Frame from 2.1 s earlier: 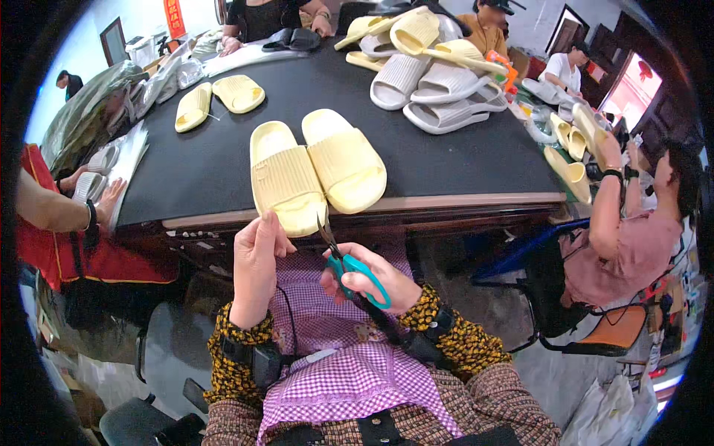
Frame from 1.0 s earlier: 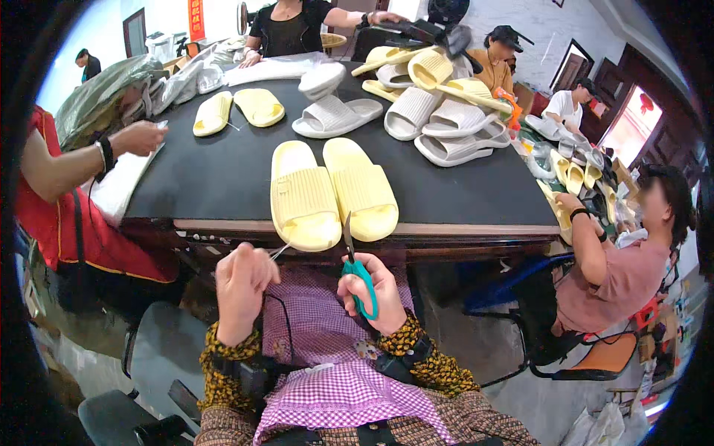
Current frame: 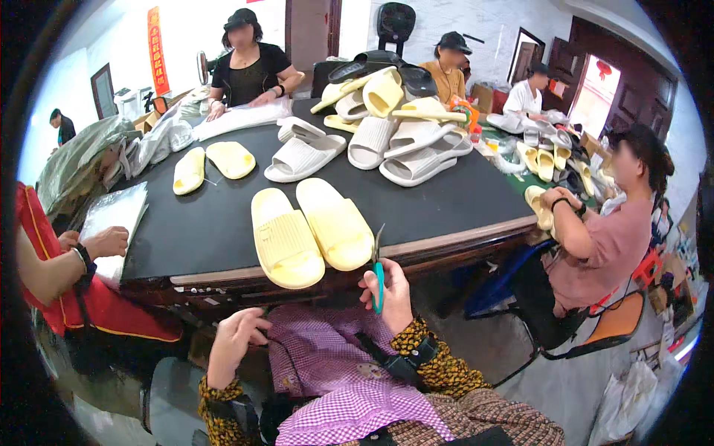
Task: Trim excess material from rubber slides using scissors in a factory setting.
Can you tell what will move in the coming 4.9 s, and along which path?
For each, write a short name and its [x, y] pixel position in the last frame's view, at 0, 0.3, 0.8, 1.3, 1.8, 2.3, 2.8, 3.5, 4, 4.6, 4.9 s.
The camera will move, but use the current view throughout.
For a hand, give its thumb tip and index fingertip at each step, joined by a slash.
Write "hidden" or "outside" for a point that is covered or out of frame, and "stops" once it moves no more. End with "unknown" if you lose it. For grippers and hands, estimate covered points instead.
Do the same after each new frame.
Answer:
teal-handled scissors: [377, 269] [377, 262] [377, 257] [392, 252] [368, 224] [382, 225] [418, 240] [403, 284] [391, 283] [383, 305] [366, 324]
yellow rubber slide: [286, 240] [286, 239] [293, 240] [291, 255] [290, 256] [289, 257] [275, 267] [271, 322] [276, 325] [241, 316] [238, 326]
yellow rubber slide: [336, 224] [336, 224] [338, 221] [334, 221] [331, 222] [340, 228] [363, 234] [369, 319] [364, 324] [306, 276] [303, 287]
left hand: [249, 314]/[258, 313] [283, 276]/[301, 284] [300, 293]/[309, 291] [291, 294]/[304, 295] [292, 295]/[306, 297] [292, 301]/[304, 298] [254, 300]/[263, 291] [217, 307]/[232, 297] [226, 304]/[240, 297] [186, 323]/[199, 308] [184, 333]/[195, 318]
right hand: [367, 273]/[374, 263] [366, 264]/[378, 251] [361, 257]/[378, 244] [376, 257]/[391, 242] [368, 235]/[377, 213] [379, 232]/[386, 213] [409, 247]/[418, 223] [400, 296]/[392, 264] [390, 291]/[380, 264] [369, 336]/[378, 285] [358, 351]/[362, 306]

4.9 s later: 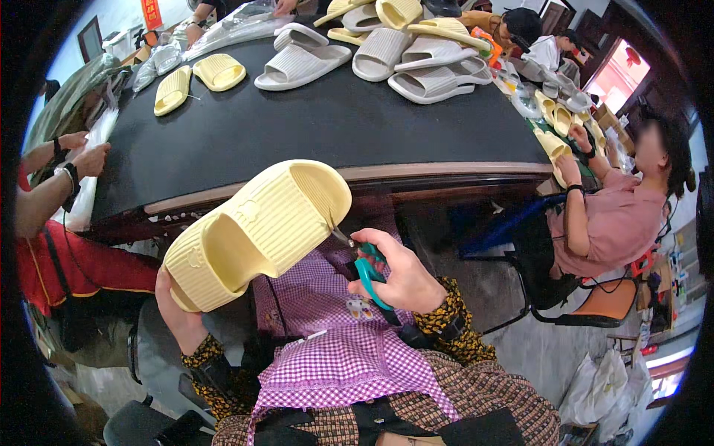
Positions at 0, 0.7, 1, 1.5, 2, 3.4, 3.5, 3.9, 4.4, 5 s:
teal-handled scissors: [361, 256] [361, 259] [361, 256] [374, 246] [351, 249] [366, 239] [365, 238] [385, 232] [413, 234] [433, 164]
yellow rubber slide: [218, 256] [217, 271] [220, 272] [223, 263] [267, 212] [322, 193] [322, 191] [311, 193] [369, 192] [449, 125]
yellow rubber slide: [292, 209] [303, 234] [306, 241] [310, 224] [307, 127] [347, 114] [349, 113] [341, 111] [426, 132] [479, 106]
left hand: [160, 270]/[172, 250] [164, 277]/[175, 257] [168, 278]/[179, 259] [168, 269]/[181, 252] [224, 245]/[234, 225] [317, 248]/[283, 210] [318, 248]/[285, 210] [293, 238]/[272, 208] [312, 218]/[323, 194] [408, 112]/[409, 122]
right hand: [350, 288]/[358, 234] [354, 279]/[358, 238] [356, 275]/[361, 237] [366, 260]/[371, 226] [346, 267]/[352, 222] [379, 261]/[372, 218] [378, 261]/[371, 219] [379, 247]/[393, 208] [395, 249]/[419, 210] [424, 178]/[433, 148]

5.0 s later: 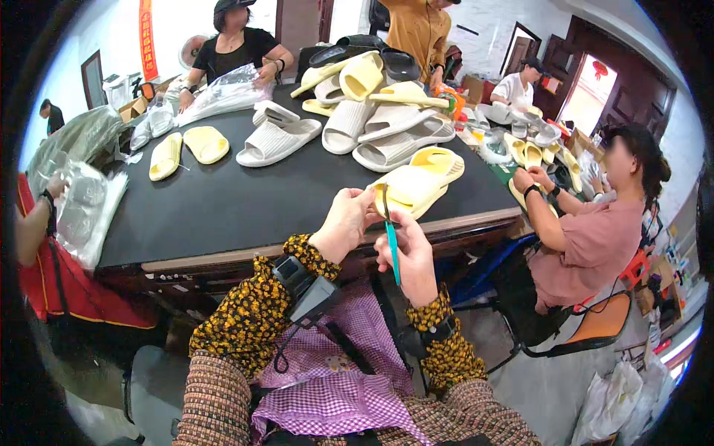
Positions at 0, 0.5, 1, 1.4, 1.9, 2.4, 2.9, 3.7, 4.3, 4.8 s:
teal-handled scissors: [390, 230] [418, 192] [372, 195] [371, 195] [376, 212] [398, 264] [375, 275] [368, 287] [365, 287] [363, 290]
yellow rubber slide: [408, 190] [432, 174] stops
yellow rubber slide: [437, 166] [461, 155] stops
light gray rubber slide: [278, 143] [278, 143] [277, 145] [280, 148] [299, 195] [299, 222] [299, 230] [299, 230] [299, 230] [305, 233]
light gray rubber slide: [274, 113] [274, 113] [274, 113] [276, 118] [289, 152] [291, 163] [295, 163] [253, 175] [253, 181] [270, 188]
left hand: [369, 183]/[372, 192] [314, 167]/[313, 168] [239, 144]/[241, 148] [251, 153]/[251, 156] [243, 204]/[248, 208] [236, 227]/[231, 213] [280, 177]/[287, 155] [210, 191]/[223, 194] [213, 210]/[208, 202] [253, 241]/[250, 234]
right hand: [382, 243]/[390, 214] [409, 182]/[412, 175] [366, 201]/[365, 187] [367, 199]/[364, 190] [373, 221]/[371, 205] [390, 270]/[389, 252] [367, 287]/[370, 264] [361, 299]/[364, 272] [359, 300]/[362, 274] [356, 300]/[359, 276]

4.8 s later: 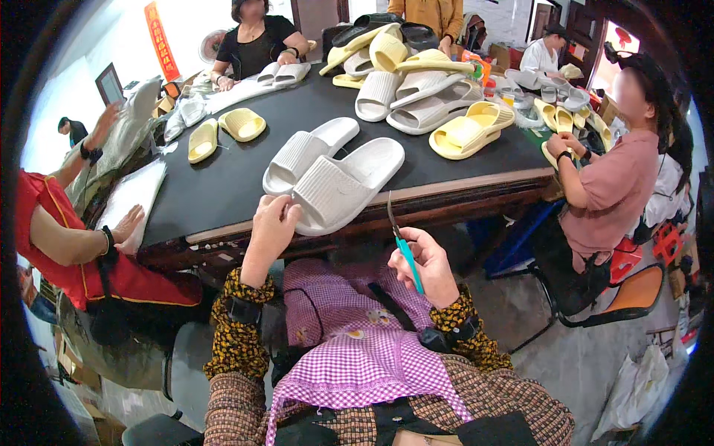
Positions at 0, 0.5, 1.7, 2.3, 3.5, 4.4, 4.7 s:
teal-handled scissors: [402, 245] [401, 244] [409, 192] [404, 219] [403, 254] [390, 255] [382, 246]
light gray rubber slide: [344, 187] [355, 192] [353, 186] [357, 189] [348, 200] [343, 238] [346, 252]
light gray rubber slide: [307, 154] [307, 154] [307, 162] [305, 176] [270, 166] [296, 188] [309, 196]
left hand: [294, 206]/[291, 199] [302, 204]/[298, 191] [308, 169]/[298, 152] [331, 174]/[330, 154] [296, 214]/[279, 183] [295, 233]/[299, 218] [306, 240]/[309, 227]
right hand: [395, 254]/[398, 232] [392, 254]/[396, 233] [398, 198]/[407, 178] [394, 228]/[402, 206] [390, 269]/[405, 232] [385, 266]/[392, 237] [377, 263]/[385, 229]

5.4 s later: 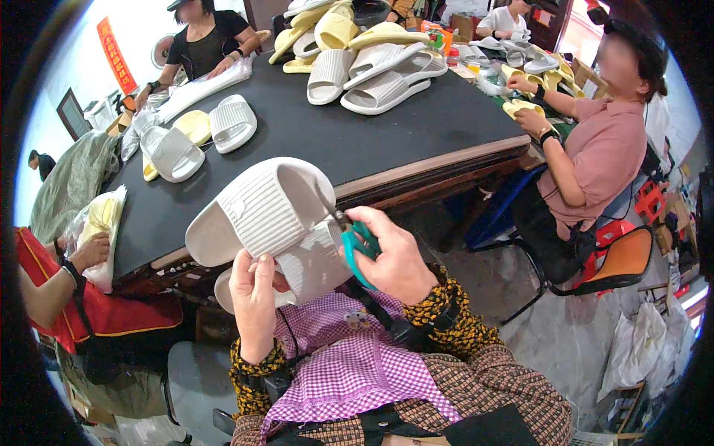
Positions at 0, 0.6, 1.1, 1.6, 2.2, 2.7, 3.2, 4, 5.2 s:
teal-handled scissors: [350, 234] [362, 228] [362, 231] [364, 236] [360, 236] [363, 234] [382, 245] [400, 285] [363, 279]
light gray rubber slide: [308, 265] [299, 266] [297, 265] [293, 265] [290, 263] [288, 266] [294, 238] [430, 121] [430, 122]
light gray rubber slide: [260, 210] [258, 212] [255, 214] [250, 217] [243, 215] [241, 216] [235, 188] [406, 79] [400, 84]
light gray rubber slide: [171, 153] [171, 153] [171, 153] [171, 153] [171, 153] [171, 153] [171, 153] [171, 153] [203, 170]
light gray rubber slide: [232, 123] [232, 123] [232, 123] [232, 123] [232, 123] [232, 123] [232, 123] [232, 123] [260, 138]
left hand: [266, 257]/[268, 242] [254, 259]/[259, 246] [251, 262]/[257, 252] [244, 265]/[249, 251] [238, 262]/[243, 255] [244, 264]/[245, 252] [250, 242]/[238, 207] [373, 96]/[367, 86] [259, 155]/[257, 158]
right hand: [346, 249]/[353, 211] [362, 246]/[362, 210] [362, 248]/[363, 212] [363, 251]/[362, 216] [360, 252]/[360, 217] [355, 248]/[359, 215] [374, 258]/[382, 230] [390, 288]/[391, 261] [358, 293]/[356, 264]

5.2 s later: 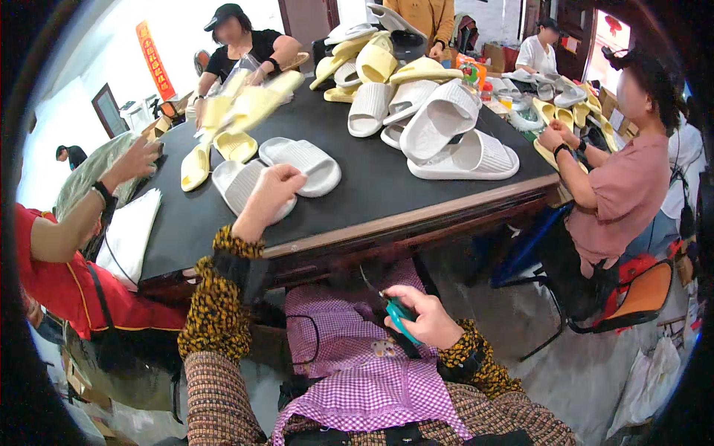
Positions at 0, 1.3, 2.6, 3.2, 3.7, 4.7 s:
teal-handled scissors: [394, 309] [355, 299] [406, 289] [414, 289] [415, 293] [395, 301]
light gray rubber slide: [245, 190] [285, 225] [287, 227] [287, 227] [292, 225] [255, 224]
light gray rubber slide: [303, 165] [342, 209] [342, 209] [342, 209] [345, 207] [320, 265]
left hand: [301, 181]/[299, 184] [292, 282]/[298, 285] [167, 328]/[173, 330] [229, 258]/[221, 242] [318, 200]/[316, 196] [280, 280]/[258, 253]
right hand: [388, 322]/[388, 294] [351, 310]/[341, 291] [399, 296]/[396, 276] [407, 301]/[406, 277] [408, 307]/[408, 281] [387, 315]/[391, 280]

